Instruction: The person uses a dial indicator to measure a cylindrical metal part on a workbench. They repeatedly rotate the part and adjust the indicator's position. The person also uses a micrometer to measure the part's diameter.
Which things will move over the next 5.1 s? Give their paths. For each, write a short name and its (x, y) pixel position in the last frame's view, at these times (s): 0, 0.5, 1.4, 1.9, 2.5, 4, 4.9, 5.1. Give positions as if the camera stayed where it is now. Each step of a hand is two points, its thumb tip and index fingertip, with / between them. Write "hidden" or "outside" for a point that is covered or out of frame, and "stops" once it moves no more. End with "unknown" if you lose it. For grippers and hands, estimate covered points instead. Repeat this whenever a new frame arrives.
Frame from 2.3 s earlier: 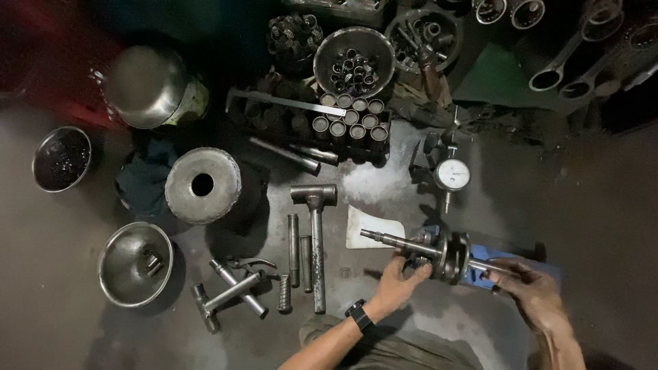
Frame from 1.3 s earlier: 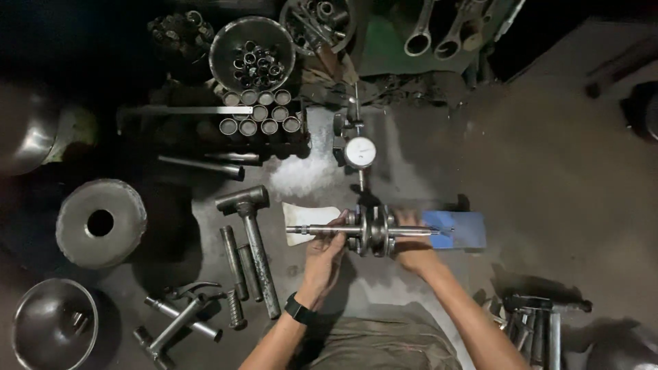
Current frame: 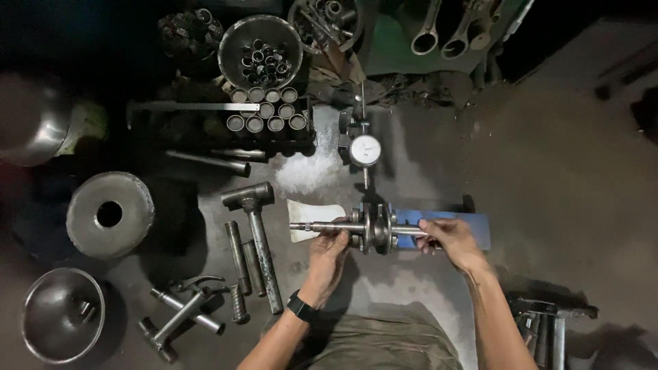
steel crankshaft with connecting rod: (374, 228) (375, 228) (377, 226) (378, 226) (376, 227) (378, 228) (392, 224) (392, 224)
large metal hammer: (258, 232) (258, 232) (258, 232) (258, 232) (258, 232) (258, 232) (252, 235) (242, 232)
left hand: (345, 234)/(346, 220) (357, 241)/(355, 223) (358, 242)/(355, 221) (352, 239)/(360, 225) (347, 236)/(348, 216) (346, 231)/(350, 218) (259, 213)/(237, 184) (250, 210)/(226, 182)
right hand: (423, 222)/(420, 236) (416, 232)/(415, 221) (422, 224)/(418, 234) (421, 231)/(419, 219) (413, 242)/(415, 218) (450, 239)/(449, 220) (390, 288)/(390, 271) (397, 293)/(400, 279)

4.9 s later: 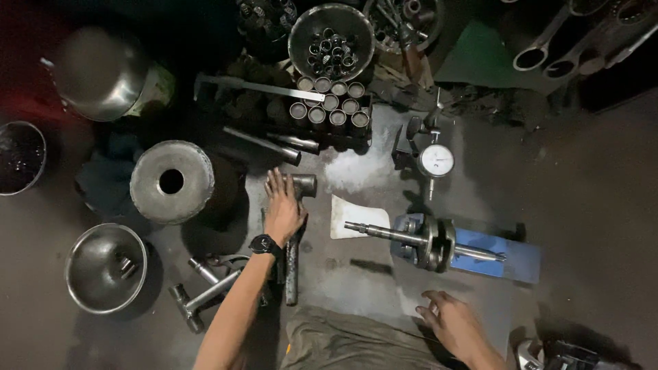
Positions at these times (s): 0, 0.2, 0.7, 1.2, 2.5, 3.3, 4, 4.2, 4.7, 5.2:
steel crankshaft with connecting rod: (436, 245) (436, 245) (434, 263) (438, 279) (443, 271) (439, 267) stops
dial indicator on magnetic stand: (436, 160) (436, 160) (436, 160) (442, 170) (413, 201) (386, 191) (386, 191) (386, 191) (386, 191) (396, 198)
blue roller truing stand: (473, 253) (473, 253) (473, 253) (473, 253) (473, 253) (471, 263) (464, 278) (469, 286) (477, 275) (477, 275)
large metal hammer: (292, 226) (283, 221) stops
white paper sheet: (358, 219) (358, 219) (358, 219) (358, 219) (358, 219) (358, 219) (358, 219) (348, 223) (352, 228) (363, 236)
left hand: (302, 206)/(286, 174) (293, 202)/(277, 170) (377, 169)/(391, 184) (408, 174)/(406, 174) (389, 192)/(394, 149) (394, 278)/(398, 259) (403, 286)/(405, 236) (372, 272)/(379, 224) (370, 253)/(371, 217) (371, 185)/(379, 147)
right hand: (421, 309)/(424, 292) (429, 316)/(434, 303) (437, 300)/(443, 295) (465, 299)/(467, 283) (466, 309)/(467, 305) (487, 302)/(495, 249) (485, 315)/(489, 267) (475, 319)/(490, 278) (369, 345)/(369, 322) (383, 357)/(376, 338)

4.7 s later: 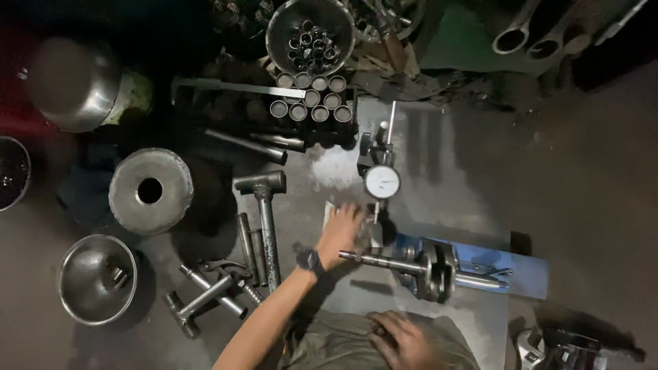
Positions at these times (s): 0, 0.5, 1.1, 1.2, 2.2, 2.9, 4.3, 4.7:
dial indicator on magnetic stand: (381, 182) (391, 190) (372, 207) (372, 209) (369, 205) (367, 204) (368, 213) (355, 213)
white paper sheet: (347, 222) (359, 230) (359, 230) (359, 230) (360, 226) (361, 233) stops
left hand: (367, 247)/(366, 211) (365, 176)/(371, 136) (352, 189)/(362, 148) (352, 191)/(361, 148) (354, 244)/(356, 219) (351, 183)/(369, 179) (344, 197)/(357, 201) (347, 263)/(348, 228)
right hand: (371, 340)/(370, 317) (386, 348)/(378, 329) (374, 340)/(370, 318) (373, 339)/(369, 319) (369, 343)/(367, 322) (365, 342)/(361, 323) (366, 341)/(366, 327) (359, 352)/(356, 332)

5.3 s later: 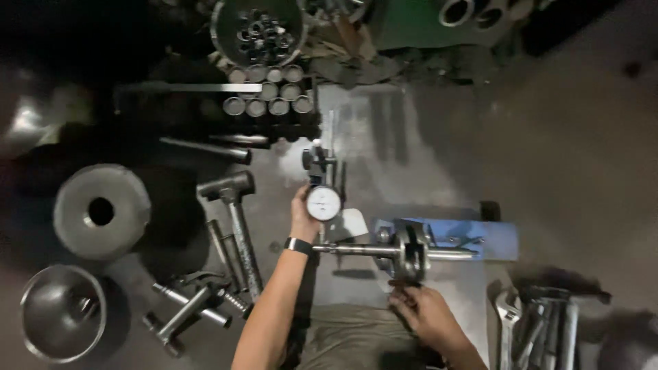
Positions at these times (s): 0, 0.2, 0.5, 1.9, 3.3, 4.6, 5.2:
steel crankshaft with connecting rod: (409, 252) (405, 252) (414, 250) (429, 253) (431, 253) (401, 261) (405, 258)
dial indicator on magnetic stand: (323, 202) (317, 206) (327, 199) (339, 202) (339, 203) (314, 207) (314, 207)
left hand: (307, 186)/(317, 185) (307, 191)/(316, 191) (315, 185)/(310, 173) (316, 178)/(314, 139) (317, 179)/(314, 140) (381, 272)/(367, 234) (387, 271)/(375, 239)
right hand: (393, 303)/(394, 289) (408, 295)/(410, 287) (443, 278)/(444, 270) (472, 246)/(475, 262) (479, 242)/(475, 259) (449, 264)/(447, 263) (467, 257)/(449, 255)

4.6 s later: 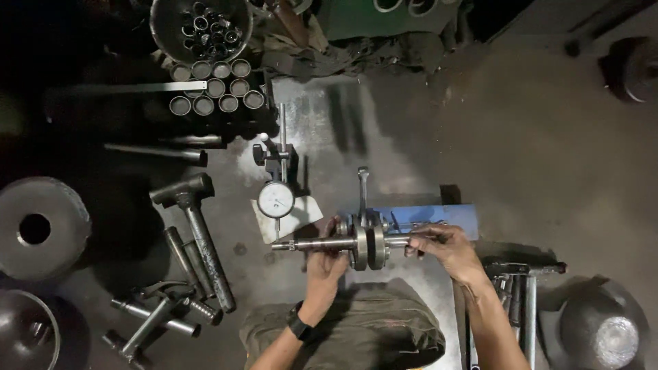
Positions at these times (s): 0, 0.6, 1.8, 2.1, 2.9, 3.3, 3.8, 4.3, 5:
steel crankshaft with connecting rod: (367, 244) (371, 240) (380, 237) (380, 236) (382, 240) (383, 298) (496, 309) outside (614, 350)
left hand: (347, 256)/(331, 220) (353, 255)/(340, 225) (352, 258)/(336, 224) (353, 258)/(336, 223) (347, 254)/(335, 231) (316, 274)/(339, 256) (561, 274)/(543, 279) outside (472, 335)/(472, 311)
right hand: (412, 241)/(411, 240) (429, 232)/(413, 232) (430, 231)/(431, 228) (426, 241)/(430, 226) (432, 228)/(422, 227) (451, 281)/(431, 282) (492, 311)/(461, 287) outside (605, 360)/(645, 338)

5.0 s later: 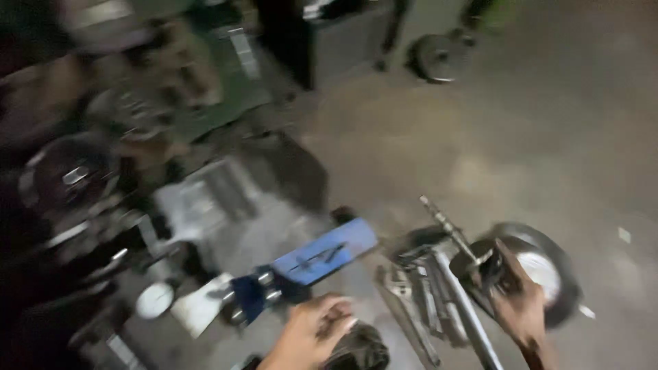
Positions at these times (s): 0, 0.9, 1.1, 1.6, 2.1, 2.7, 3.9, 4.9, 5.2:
steel crankshaft with connecting rod: (485, 271) (245, 298) (249, 296) (255, 291) (268, 285) (258, 287) (263, 296) (378, 262) (546, 256)
left hand: (350, 323)/(350, 302) (214, 328)/(217, 318) (220, 323)/(226, 322) (224, 321)/(217, 305) (240, 319)/(220, 298) (225, 323)/(215, 297) (208, 326)/(211, 319) (366, 254)/(348, 213) (353, 298)/(348, 256)
right hand: (483, 283)/(499, 250) (275, 291)/(263, 274) (274, 290)/(266, 273) (293, 276)/(284, 258) (312, 255)/(322, 263) (304, 268)/(303, 249) (314, 265)/(315, 264) (406, 280)/(389, 271) (547, 263)/(563, 255)

